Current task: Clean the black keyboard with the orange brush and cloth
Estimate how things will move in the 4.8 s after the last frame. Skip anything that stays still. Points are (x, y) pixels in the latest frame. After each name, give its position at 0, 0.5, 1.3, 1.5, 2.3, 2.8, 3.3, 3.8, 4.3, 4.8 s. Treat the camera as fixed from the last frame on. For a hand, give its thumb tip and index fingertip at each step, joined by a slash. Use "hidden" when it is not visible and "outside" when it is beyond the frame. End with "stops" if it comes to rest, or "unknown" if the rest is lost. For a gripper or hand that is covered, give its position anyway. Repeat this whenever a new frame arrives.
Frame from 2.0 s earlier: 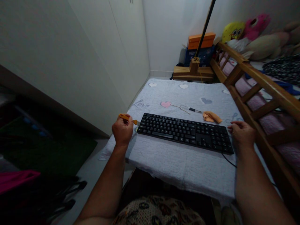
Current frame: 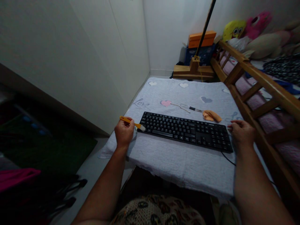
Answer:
small orange brush: (133, 124) (134, 123) (126, 121) (127, 119) (168, 142) (183, 147) (205, 117) (184, 112) (176, 113) (181, 113)
left hand: (133, 120)/(131, 121) (134, 120)/(133, 120) (126, 119)/(125, 119) (128, 117)/(126, 118) (173, 138)/(175, 139) (184, 146)/(184, 146) (145, 103)/(144, 102) (142, 105)/(142, 104) (144, 105)/(144, 106) (146, 107)/(146, 107)
right hand: (231, 125)/(230, 122) (231, 125)/(231, 122) (231, 125)/(231, 122) (235, 124)/(236, 121) (214, 128)/(210, 127) (182, 145)/(179, 147) (196, 120)/(196, 121) (181, 111)/(183, 112) (175, 113)/(176, 113) (179, 112)/(180, 113)

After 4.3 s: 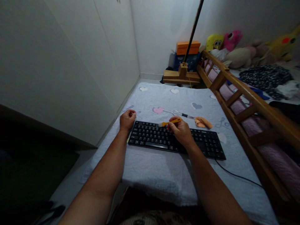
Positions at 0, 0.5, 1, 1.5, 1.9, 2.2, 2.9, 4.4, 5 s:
small orange brush: (170, 122) (175, 122) (186, 124) (189, 125) (189, 124) (196, 123) (199, 122) (206, 126) (218, 125)
right hand: (169, 123)/(169, 122) (174, 122)/(174, 122) (186, 123)/(185, 123) (190, 122)/(189, 123) (188, 122)/(187, 123) (195, 122)/(194, 122) (197, 120)/(195, 122) (206, 121)/(204, 126) (217, 121)/(214, 125)

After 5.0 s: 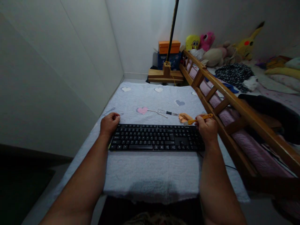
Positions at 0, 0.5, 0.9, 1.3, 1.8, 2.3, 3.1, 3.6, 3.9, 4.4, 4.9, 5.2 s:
small orange brush: (198, 119) (174, 122) (164, 124) (174, 123) (186, 122) (193, 121) (166, 124) (156, 127) (164, 126) (161, 127) (171, 125) (165, 126)
right hand: (196, 116)/(195, 120) (172, 119)/(173, 121) (162, 123)/(162, 124) (173, 121)/(173, 123) (185, 120)/(183, 122) (192, 118)/(191, 120) (164, 123)/(165, 124) (154, 127)/(155, 128) (162, 124)/(163, 126) (160, 125)/(161, 127) (169, 123)/(170, 123) (165, 124)/(165, 126)

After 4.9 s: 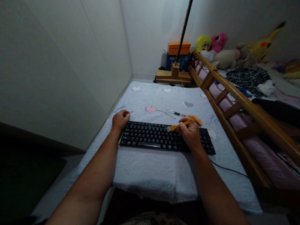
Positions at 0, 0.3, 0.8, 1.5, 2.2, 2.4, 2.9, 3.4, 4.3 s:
small orange brush: (180, 126) (174, 126) (183, 125) (188, 126) (193, 125) (195, 125) (201, 126) (201, 128) (198, 131)
right hand: (179, 123)/(178, 124) (174, 124)/(174, 126) (183, 123)/(182, 124) (188, 123)/(187, 124) (192, 122)/(190, 123) (194, 122)/(192, 123) (199, 123)/(199, 125) (201, 125)/(200, 128) (198, 128)/(196, 129)

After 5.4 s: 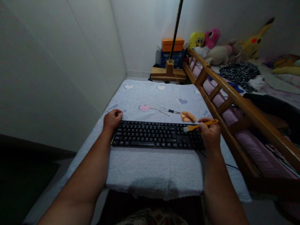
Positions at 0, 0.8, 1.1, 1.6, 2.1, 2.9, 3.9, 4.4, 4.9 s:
small orange brush: (201, 126) (193, 125) (197, 125) (191, 127) (203, 125) (156, 122) (160, 122) (165, 123) (174, 122)
right hand: (199, 123)/(198, 123) (192, 122)/(192, 123) (197, 123)/(195, 124) (192, 124)/(190, 125) (202, 123)/(201, 122) (154, 119)/(156, 121) (158, 119)/(159, 121) (164, 120)/(163, 122) (174, 120)/(173, 121)

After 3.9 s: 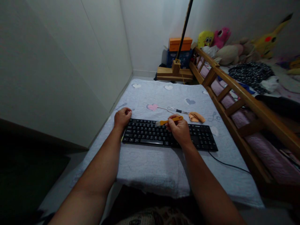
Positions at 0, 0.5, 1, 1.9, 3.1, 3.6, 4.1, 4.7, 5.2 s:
small orange brush: (169, 121) (173, 122) (183, 121) (189, 122) (165, 125) (167, 125) (165, 126) (172, 124) (168, 125)
right hand: (168, 119)/(168, 120) (173, 120)/(172, 121) (183, 120)/(182, 121) (189, 119)/(188, 120) (163, 123)/(165, 125) (166, 123)/(166, 126) (164, 124)/(164, 126) (171, 122)/(171, 123) (167, 124)/(167, 126)

